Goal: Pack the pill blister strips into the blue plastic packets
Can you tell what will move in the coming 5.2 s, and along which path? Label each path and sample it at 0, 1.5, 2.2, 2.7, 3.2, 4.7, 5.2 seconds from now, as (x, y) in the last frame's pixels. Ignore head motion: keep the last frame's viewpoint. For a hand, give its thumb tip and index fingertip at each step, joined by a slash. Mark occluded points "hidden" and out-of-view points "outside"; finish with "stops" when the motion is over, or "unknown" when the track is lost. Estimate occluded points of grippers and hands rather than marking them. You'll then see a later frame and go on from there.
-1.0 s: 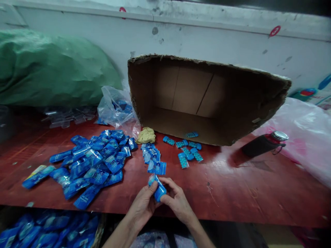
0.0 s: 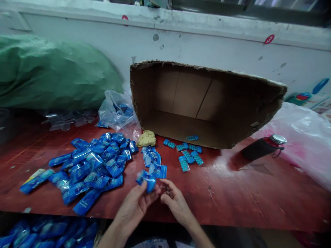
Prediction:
blue plastic packet: (159, 172) (157, 170) (152, 179) (153, 177) (158, 180) (155, 180) (158, 181)
teal pill blister strip: (184, 164) (184, 164) (184, 164) (184, 164) (184, 164) (170, 182) (171, 182)
left hand: (144, 181)/(149, 180) (149, 147)/(147, 140) (154, 178)/(154, 179) (157, 177)/(157, 176) (160, 179)/(159, 181) (154, 178)/(153, 182) (157, 178)/(158, 181)
right hand: (162, 195)/(160, 181) (163, 171)/(161, 170) (159, 180)/(158, 172) (160, 177)/(159, 183) (166, 176)/(166, 187) (172, 189)/(177, 176) (172, 190)/(176, 177)

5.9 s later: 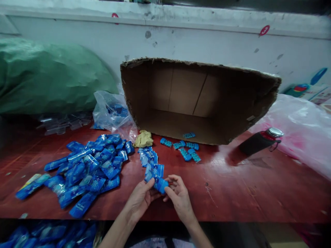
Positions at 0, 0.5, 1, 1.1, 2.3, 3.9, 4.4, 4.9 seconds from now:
blue plastic packet: (156, 182) (158, 184) (160, 190) (160, 189) (158, 189) hidden (44, 196) (44, 196)
blue plastic packet: (157, 169) (157, 169) (157, 169) (157, 169) (157, 169) (153, 170) (152, 172) (150, 174)
left hand: (156, 179)/(158, 179) (158, 183)/(162, 178) (160, 184)/(164, 185) (161, 185)/(165, 185) (162, 187)/(166, 188) (120, 163)/(108, 152) (151, 175)/(145, 171) (153, 174)/(153, 176)
right hand: (165, 187)/(167, 179) (163, 198)/(165, 175) (164, 199)/(163, 180) (165, 199)/(164, 180) (164, 194)/(163, 184) (158, 171)/(157, 167) (159, 174)/(155, 173) (155, 175)/(155, 177)

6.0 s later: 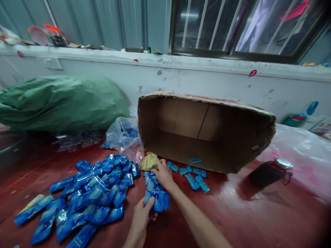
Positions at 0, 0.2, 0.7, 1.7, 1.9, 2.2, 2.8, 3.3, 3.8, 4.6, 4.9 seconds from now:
blue plastic packet: (155, 201) (161, 213) (157, 212) (158, 208) (158, 207) (156, 213) (159, 209) (160, 214) (158, 217) stops
teal pill blister strip: (173, 167) (173, 167) (173, 167) (173, 167) (173, 167) (173, 167) (173, 167) (172, 165) (180, 188) (176, 210) (175, 212)
left hand: (156, 197)/(155, 201) (161, 205)/(162, 212) (152, 176)/(146, 163) (147, 195)/(145, 186) (156, 214)/(152, 207) (157, 211)/(159, 211) (162, 206)/(161, 213) (157, 209)/(157, 219) (155, 213)/(155, 220) stops
right hand: (154, 170)/(156, 161) (155, 164)/(152, 164) (159, 162)/(154, 162) (162, 215)/(158, 213) (163, 214)/(158, 208) (161, 215)/(159, 206) (163, 208)/(159, 215) (173, 169)/(172, 163) (178, 190)/(177, 177) (181, 207)/(181, 202) (180, 212)/(180, 207)

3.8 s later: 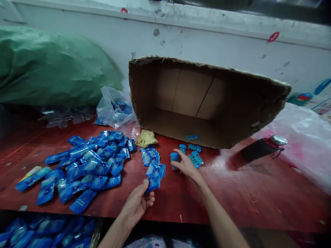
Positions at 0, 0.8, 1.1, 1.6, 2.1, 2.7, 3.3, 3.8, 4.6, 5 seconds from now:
teal pill blister strip: (175, 161) (170, 178) (169, 180) (169, 185) (168, 188) (173, 187) (176, 183) (170, 188) stops
right hand: (172, 162)/(172, 151) (174, 176)/(175, 171) (174, 179)/(174, 175) (172, 189)/(172, 182) (172, 193)/(171, 184) (177, 183)/(175, 182) (181, 180)/(179, 183) (173, 189)/(174, 186) (176, 187)/(176, 183) (175, 188)/(175, 186)

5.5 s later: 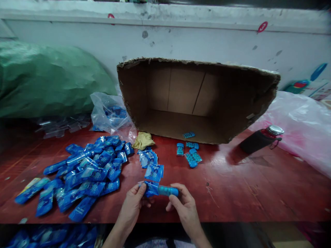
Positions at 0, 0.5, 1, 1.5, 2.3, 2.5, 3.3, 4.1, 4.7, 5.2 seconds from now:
blue plastic packet: (150, 189) (156, 181) (154, 185) (154, 188) (159, 192) (158, 191) (157, 192) hidden hidden hidden
teal pill blister strip: (168, 191) (171, 188) (164, 192) (162, 198) hidden hidden hidden hidden hidden hidden
left hand: (148, 183)/(151, 189) (148, 179)/(153, 179) (155, 183)/(157, 176) (154, 187)/(158, 180) (161, 189)/(167, 188) (161, 192)/(166, 190) (161, 190)/(168, 192) (128, 168)/(129, 165) (140, 179)/(141, 171) (114, 177)/(116, 169)
right hand: (171, 194)/(171, 187) (169, 187)/(171, 185) (166, 189)/(165, 186) (162, 204)/(164, 182) (165, 203)/(161, 185) (164, 203)/(161, 187) (164, 201)/(161, 183) (157, 174)/(157, 170) (147, 146)/(150, 140) (150, 143)/(150, 143)

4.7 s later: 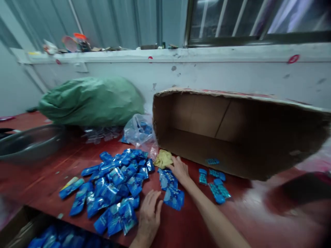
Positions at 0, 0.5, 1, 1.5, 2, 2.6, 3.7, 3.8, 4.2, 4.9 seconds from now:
blue plastic packet: (174, 199) (174, 199) (174, 199) (173, 199) (171, 200) (174, 201) (183, 205) (183, 205) (186, 200) (192, 200)
left hand: (162, 202)/(163, 193) (137, 193)/(139, 184) (162, 169)/(161, 157) (169, 162)/(168, 156) (176, 205)/(174, 201) (181, 201)/(179, 202) (185, 201)/(184, 203) (184, 200)/(184, 206) (176, 186)/(176, 190) (186, 192)/(184, 191)
right hand: (168, 165)/(171, 160) (171, 163)/(171, 162) (170, 163)/(170, 160) (177, 196)/(176, 188) (181, 205)/(176, 201) (182, 202)/(181, 209) (189, 201)/(192, 212) (191, 203)/(192, 213) (194, 201)/(194, 209) (199, 203)/(199, 209)

